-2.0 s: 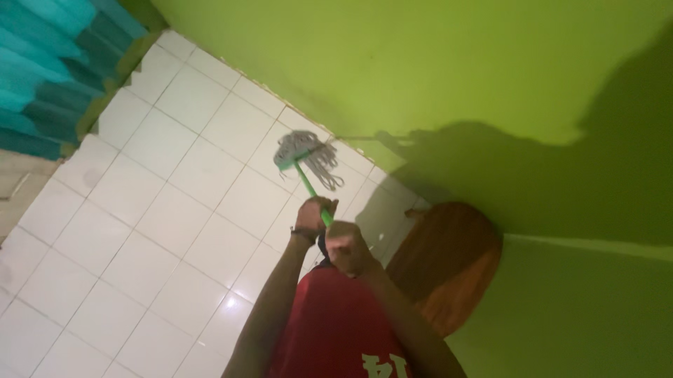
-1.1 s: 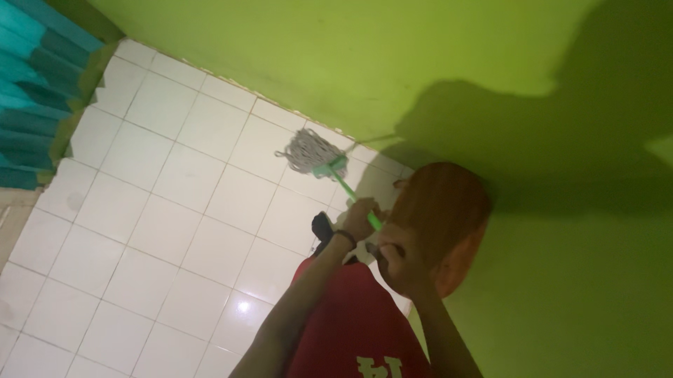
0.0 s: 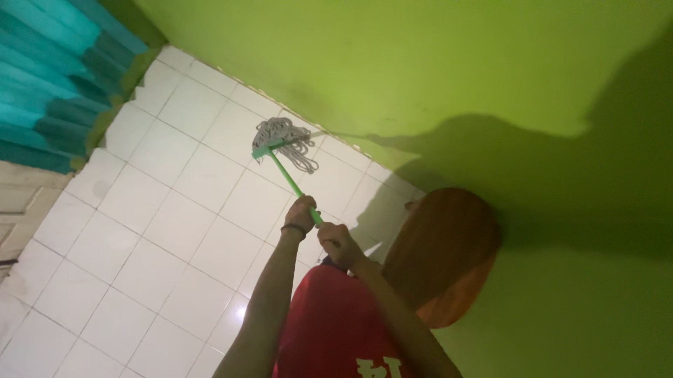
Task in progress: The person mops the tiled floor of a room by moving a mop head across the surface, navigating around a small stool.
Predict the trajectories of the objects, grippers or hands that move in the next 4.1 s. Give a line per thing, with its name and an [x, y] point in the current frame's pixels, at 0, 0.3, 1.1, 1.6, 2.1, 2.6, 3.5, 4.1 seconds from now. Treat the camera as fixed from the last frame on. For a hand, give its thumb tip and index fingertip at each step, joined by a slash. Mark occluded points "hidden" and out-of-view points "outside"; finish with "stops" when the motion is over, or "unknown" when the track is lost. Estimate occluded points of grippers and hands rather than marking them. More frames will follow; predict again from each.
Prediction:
string mop with green handle: [278, 163] [285, 171] [367, 212] [334, 195] [349, 203] [316, 200] [266, 182] [309, 204]
left hand: [319, 212]/[313, 208] [334, 217]/[322, 218] [392, 270]/[399, 253] [371, 242]/[368, 241] [387, 251]/[378, 252] [354, 237]/[348, 247] [322, 224]/[313, 227] [347, 234]/[343, 238]
right hand: [325, 242]/[326, 245] [326, 246]/[326, 247] [395, 290]/[405, 292] [367, 282]/[377, 287] [384, 273]/[387, 288] [342, 276]/[348, 283] [308, 261]/[316, 266] [326, 272]/[344, 279]

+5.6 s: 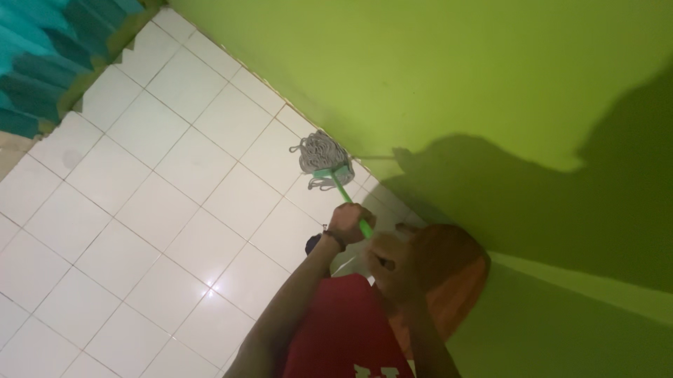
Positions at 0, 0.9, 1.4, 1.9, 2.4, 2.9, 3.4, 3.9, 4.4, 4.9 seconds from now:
string mop with green handle: [338, 183] [271, 141] [314, 195] [241, 180] [257, 172] [359, 198] [333, 195] [318, 168] [360, 179] [368, 174]
left hand: [369, 224]/[368, 226] [323, 201]/[310, 202] [353, 231]/[346, 236] [287, 216]/[281, 222] [303, 222]/[290, 224] [375, 249]/[375, 246] [358, 250]/[352, 248] [332, 219]/[325, 220] [364, 228]/[351, 228] [358, 225]/[352, 222]
right hand: [371, 251]/[381, 263] [313, 236]/[321, 241] [338, 257]/[346, 268] [280, 260]/[296, 266] [286, 256]/[294, 262] [372, 261]/[370, 272] [371, 266]/[373, 279] [326, 248]/[332, 257] [344, 245]/[345, 259] [339, 224]/[337, 238]

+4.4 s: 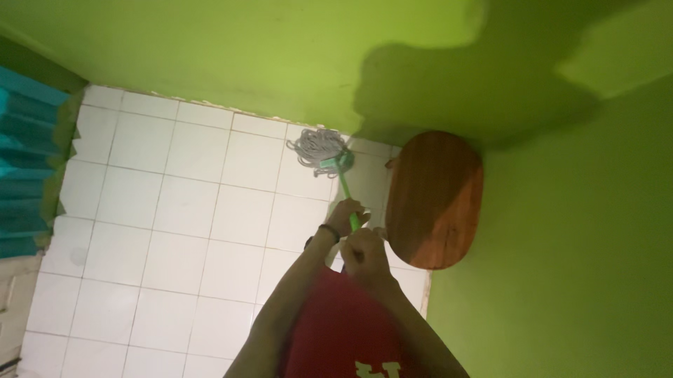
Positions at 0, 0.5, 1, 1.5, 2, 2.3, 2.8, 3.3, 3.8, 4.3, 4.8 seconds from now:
string mop with green handle: [340, 173] [345, 165] [324, 160] [293, 141] [328, 168] [337, 167] [341, 146] [340, 180] [342, 139] [339, 176] [319, 140]
left hand: [368, 215]/[357, 219] [362, 215]/[355, 215] [340, 210]/[335, 214] [316, 199]/[313, 201] [355, 219]/[341, 221] [356, 212]/[354, 210] [361, 204]/[350, 207] [366, 227]/[358, 226] [353, 199]/[343, 199] [360, 220]/[355, 221] [339, 194]/[330, 195]
right hand: [346, 244]/[353, 256] [332, 228]/[337, 241] [315, 225]/[320, 234] [304, 225]/[312, 230] [324, 225]/[333, 240] [340, 217]/[344, 228] [341, 225]/[343, 236] [357, 227]/[357, 240] [328, 217]/[336, 231] [337, 226]/[346, 241] [314, 215]/[324, 227]

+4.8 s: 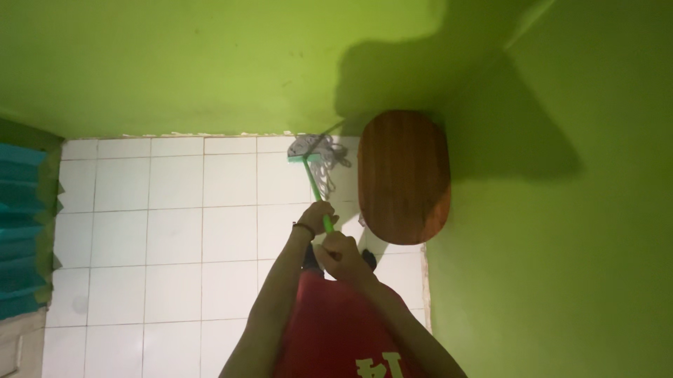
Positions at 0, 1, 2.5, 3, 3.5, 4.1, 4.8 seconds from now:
string mop with green handle: [310, 172] [343, 186] [339, 178] [341, 184] [341, 172] [298, 208] [288, 198]
left hand: [338, 218]/[330, 221] [367, 227]/[364, 230] [367, 236]/[357, 238] [372, 237]/[360, 241] [359, 229]/[353, 230] [336, 252]/[333, 256] [337, 234]/[329, 240]
right hand: [318, 250]/[330, 260] [356, 246]/[366, 261] [354, 271]/[364, 280] [356, 262]/[361, 270] [347, 259]/[354, 265] [339, 287]/[352, 293] [330, 273]/[341, 278]

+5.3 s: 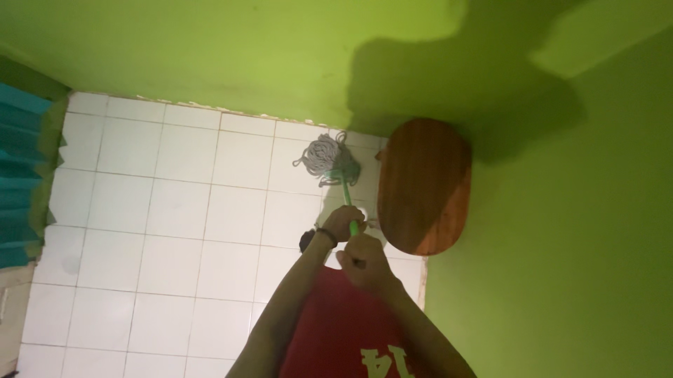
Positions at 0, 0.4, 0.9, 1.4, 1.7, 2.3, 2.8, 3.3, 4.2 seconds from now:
string mop with green handle: [342, 178] [309, 177] [294, 161] [347, 164] [354, 171] [286, 177] [308, 173] [341, 185] [263, 183]
left hand: [365, 225]/[357, 225] [346, 225]/[337, 225] [342, 205]/[337, 200] [370, 213]/[371, 204] [368, 219]/[363, 218] [326, 220]/[318, 223] [349, 209]/[342, 211] [361, 222]/[358, 221] [312, 220]/[303, 224]
right hand: [339, 256]/[353, 266] [340, 259]/[356, 264] [333, 232]/[342, 243] [352, 233]/[359, 246] [342, 243]/[354, 254] [320, 256]/[336, 260] [336, 236]/[347, 247] [334, 258]/[350, 262] [307, 259]/[318, 260]

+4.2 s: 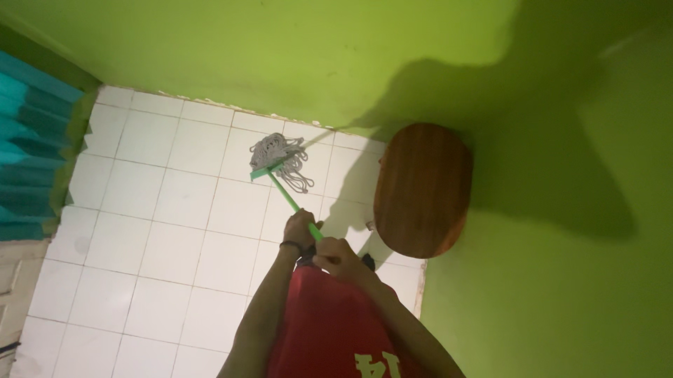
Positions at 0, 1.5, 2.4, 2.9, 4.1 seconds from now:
string mop with green handle: [278, 182] [289, 202] [347, 206] [359, 190] [318, 169]
left hand: [321, 222]/[313, 225] [329, 242]/[327, 246] [372, 252]/[359, 254] [377, 233]/[365, 237] [340, 224]/[332, 226]
right hand: [316, 261]/[326, 263] [336, 285]/[344, 283] [340, 276]/[348, 285] [350, 254]/[356, 263] [326, 261]/[336, 265]

